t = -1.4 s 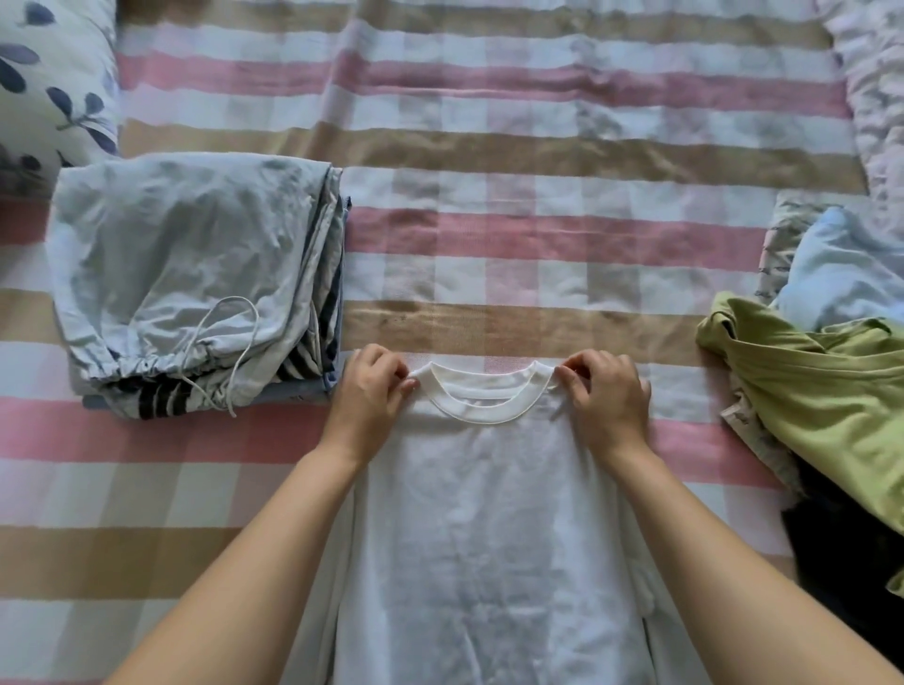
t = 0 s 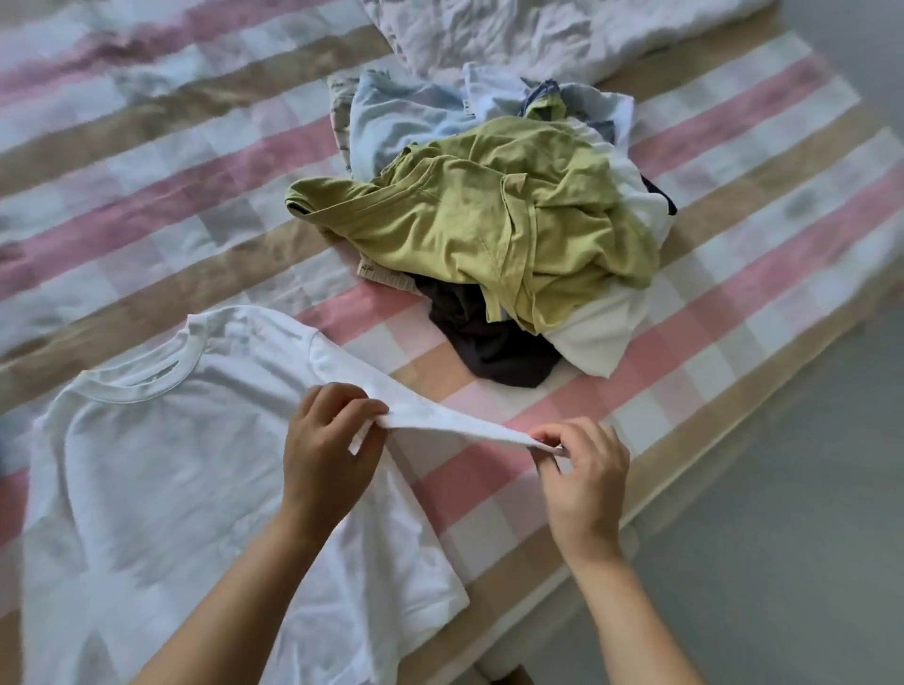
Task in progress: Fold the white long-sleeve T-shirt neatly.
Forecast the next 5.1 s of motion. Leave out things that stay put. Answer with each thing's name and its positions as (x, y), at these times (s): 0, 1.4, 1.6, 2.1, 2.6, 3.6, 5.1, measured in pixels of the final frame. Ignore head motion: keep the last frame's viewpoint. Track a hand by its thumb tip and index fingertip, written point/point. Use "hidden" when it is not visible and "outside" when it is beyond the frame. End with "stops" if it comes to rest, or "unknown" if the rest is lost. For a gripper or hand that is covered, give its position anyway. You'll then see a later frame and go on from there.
white long-sleeve T-shirt: (219, 530) (254, 515) (282, 499) (282, 510) (282, 510) (232, 499) (77, 562)
left hand: (373, 409)/(377, 409) (323, 328)/(322, 329) (336, 300)/(336, 304) (256, 370)/(257, 354) outside outside outside
right hand: (532, 442)/(536, 437) (589, 382)/(590, 397) (604, 285)/(604, 306) (486, 331)/(487, 314) (126, 573)/(93, 580) (45, 652)/(24, 637) outside

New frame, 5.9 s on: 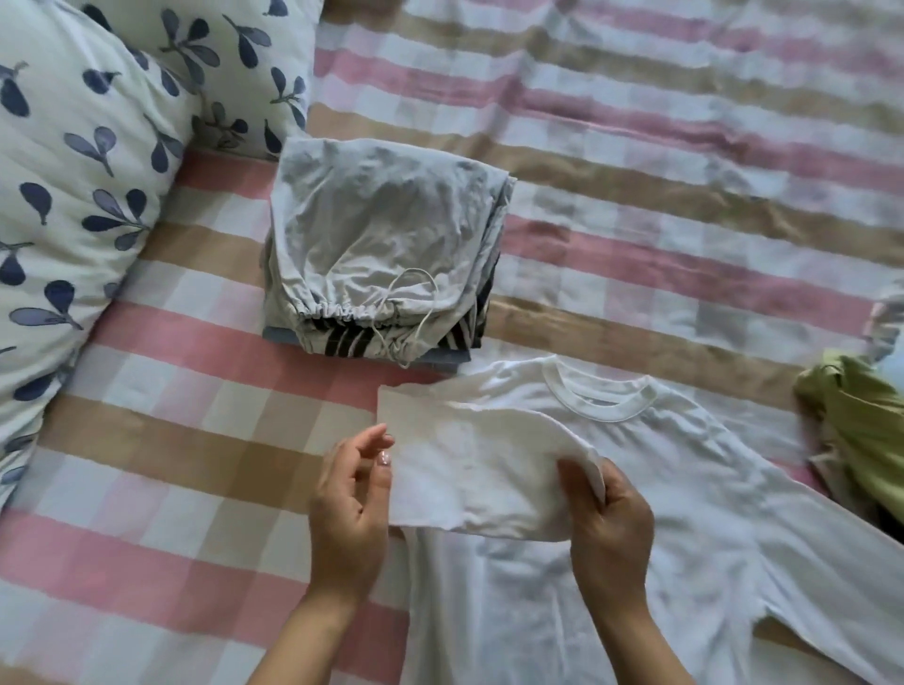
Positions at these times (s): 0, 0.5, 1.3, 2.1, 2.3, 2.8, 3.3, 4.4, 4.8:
white long-sleeve T-shirt: (565, 558) (585, 545) (622, 576) outside (795, 659) (579, 546) (577, 541) (573, 591) (571, 600)
left hand: (386, 455)/(389, 425) (460, 418)/(425, 386) (738, 537)/(718, 502) outside outside (507, 427)/(518, 428) (466, 443)/(468, 453) outside outside
right hand: (565, 458)/(562, 488) (678, 472)/(711, 453) (900, 630)/(897, 596) outside outside (657, 517)/(651, 482) (675, 485)/(703, 445) outside outside

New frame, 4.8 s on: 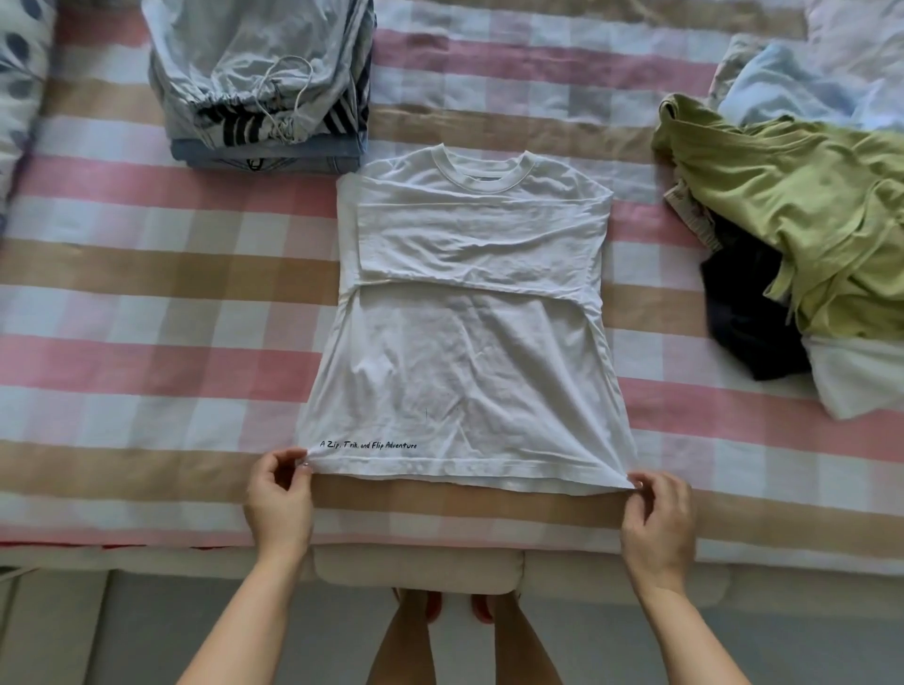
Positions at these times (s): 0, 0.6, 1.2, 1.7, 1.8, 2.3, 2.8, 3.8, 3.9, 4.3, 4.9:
white long-sleeve T-shirt: (473, 322) (472, 318) (472, 311) (478, 266) (480, 261) (475, 251) (478, 252) (477, 272) (478, 296) (480, 306) (471, 298)
left hand: (303, 462)/(302, 448) (316, 409)/(325, 396) (334, 428)/(337, 425) (328, 290)/(327, 286) (331, 246)/(330, 243) (356, 168)/(351, 175) (343, 163)/(341, 180) (343, 309)/(335, 304) (334, 337)/(328, 332) (345, 334)/(319, 330) (614, 282)/(597, 267)
right hand: (639, 495)/(632, 474) (616, 438)/(614, 416) (611, 449)/(606, 443) (635, 313)/(633, 308) (636, 267)/(633, 264) (604, 186)/(601, 190) (610, 172)/(610, 181) (594, 329)/(616, 331) (601, 357)/(618, 361) (617, 359)/(623, 359) (605, 357)/(622, 349)

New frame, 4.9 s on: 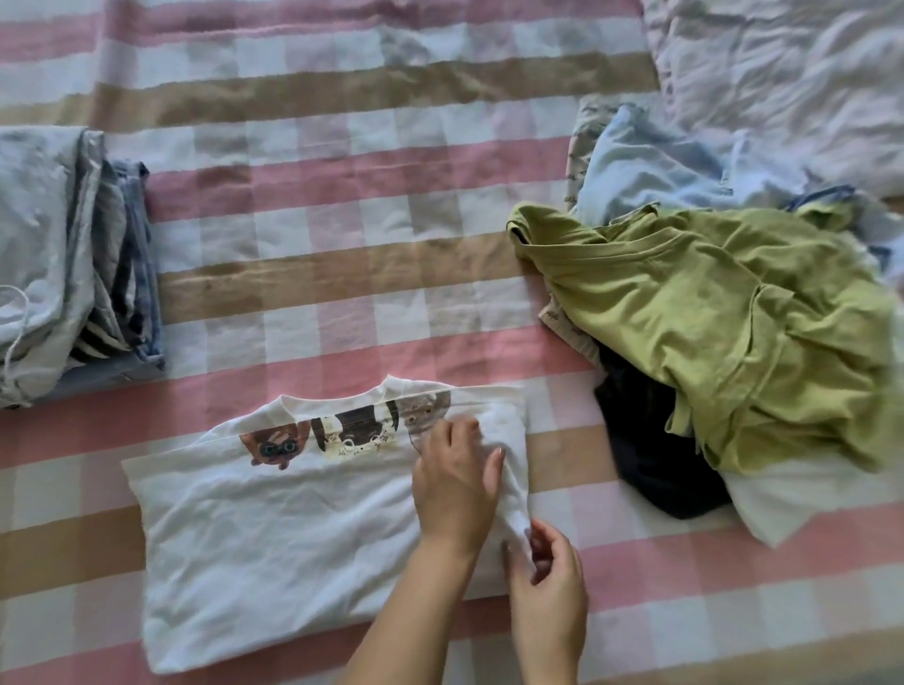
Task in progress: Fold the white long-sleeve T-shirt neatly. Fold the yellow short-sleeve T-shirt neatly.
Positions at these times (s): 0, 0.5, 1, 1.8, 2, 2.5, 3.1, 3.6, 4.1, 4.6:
white long-sleeve T-shirt: (332, 516) (320, 518) (261, 533) (263, 533) (239, 539) outside outside outside stops
yellow short-sleeve T-shirt: (734, 318) (734, 318) (734, 318) (734, 318) (734, 318) (734, 318) (734, 318) (734, 318) (734, 318) (753, 309)
left hand: (499, 448)/(477, 432) (464, 437)/(466, 422) (188, 500)/(177, 450) (197, 529)/(175, 529) (171, 537)/(149, 527) outside outside outside (406, 330)/(421, 297) (691, 313)/(694, 293)
right hand: (509, 539)/(528, 517) (472, 567)/(469, 548) (161, 662)/(164, 669) (291, 510)/(314, 491) (274, 515)/(277, 504) outside outside outside/(3, 167) (491, 332)/(482, 308) (735, 293)/(779, 258)

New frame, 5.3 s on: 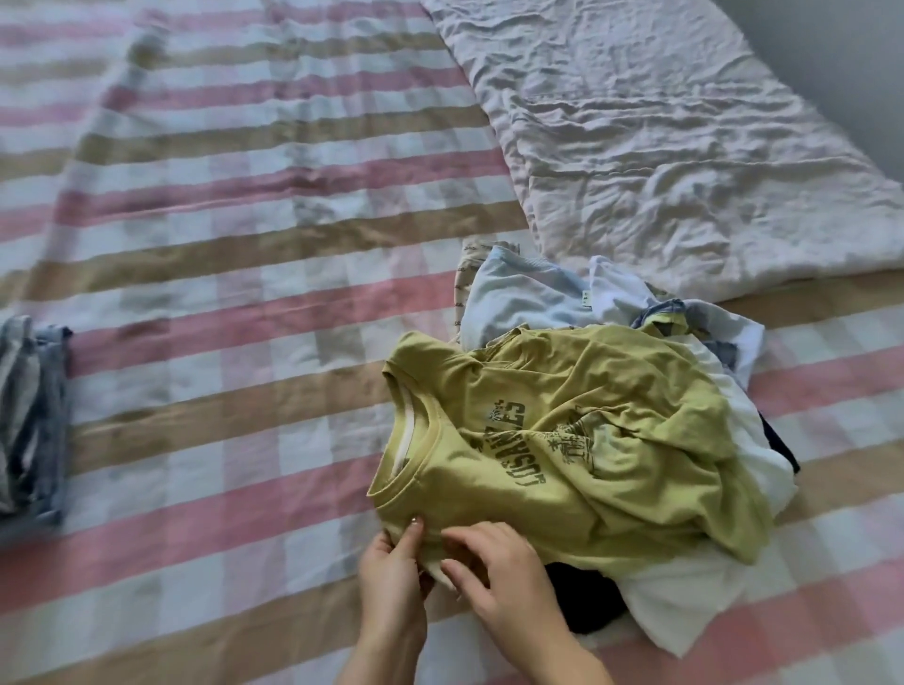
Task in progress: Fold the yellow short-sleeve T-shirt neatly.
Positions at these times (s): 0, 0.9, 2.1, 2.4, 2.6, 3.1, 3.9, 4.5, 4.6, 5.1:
yellow short-sleeve T-shirt: (579, 445) (519, 469) hidden hidden outside (211, 663) (244, 620) (250, 661) stops
left hand: (421, 522)/(427, 519) (375, 525)/(383, 525) unknown
right hand: (438, 555)/(436, 527) (397, 346)/(400, 337) unknown

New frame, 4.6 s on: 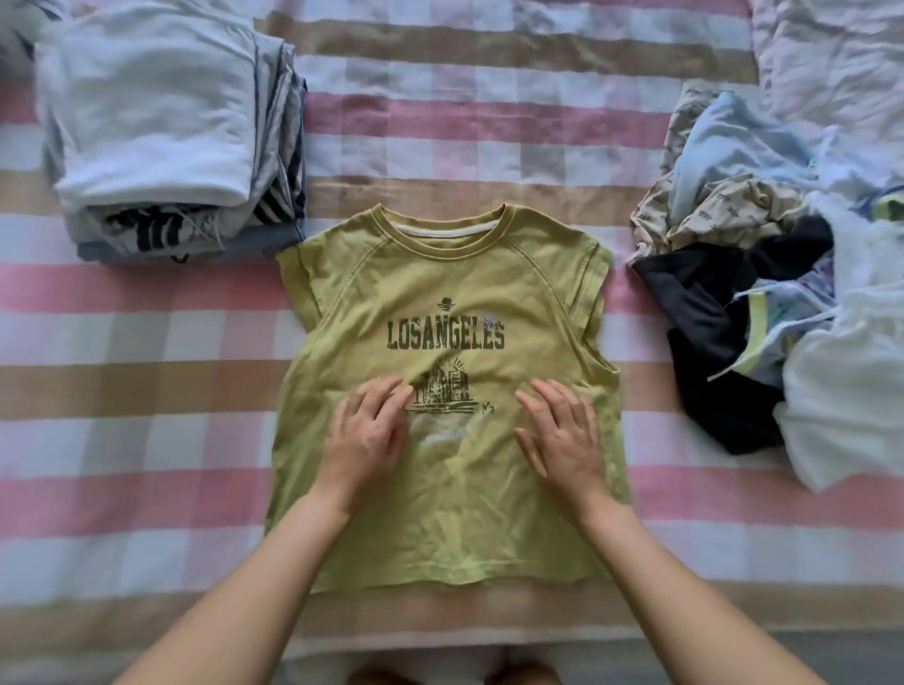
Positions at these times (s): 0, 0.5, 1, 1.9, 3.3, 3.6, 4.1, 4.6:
yellow short-sleeve T-shirt: (448, 395) (448, 395) (449, 394) (452, 338) (451, 306) (445, 326) (447, 410) (434, 414)
left hand: (410, 419)/(407, 394) (393, 589)/(393, 566) (346, 548)/(354, 545) (269, 349)/(272, 349) (301, 371)/(292, 367) (281, 393)/(267, 394) (277, 491)/(259, 484) (522, 392)/(530, 382)
right hand: (515, 421)/(519, 392) (533, 584)/(535, 554) (579, 552)/(570, 540) (638, 340)/(631, 342) (603, 359)/(625, 361) (608, 386)/(620, 388) (613, 484)/(628, 474) (610, 476)/(625, 453)

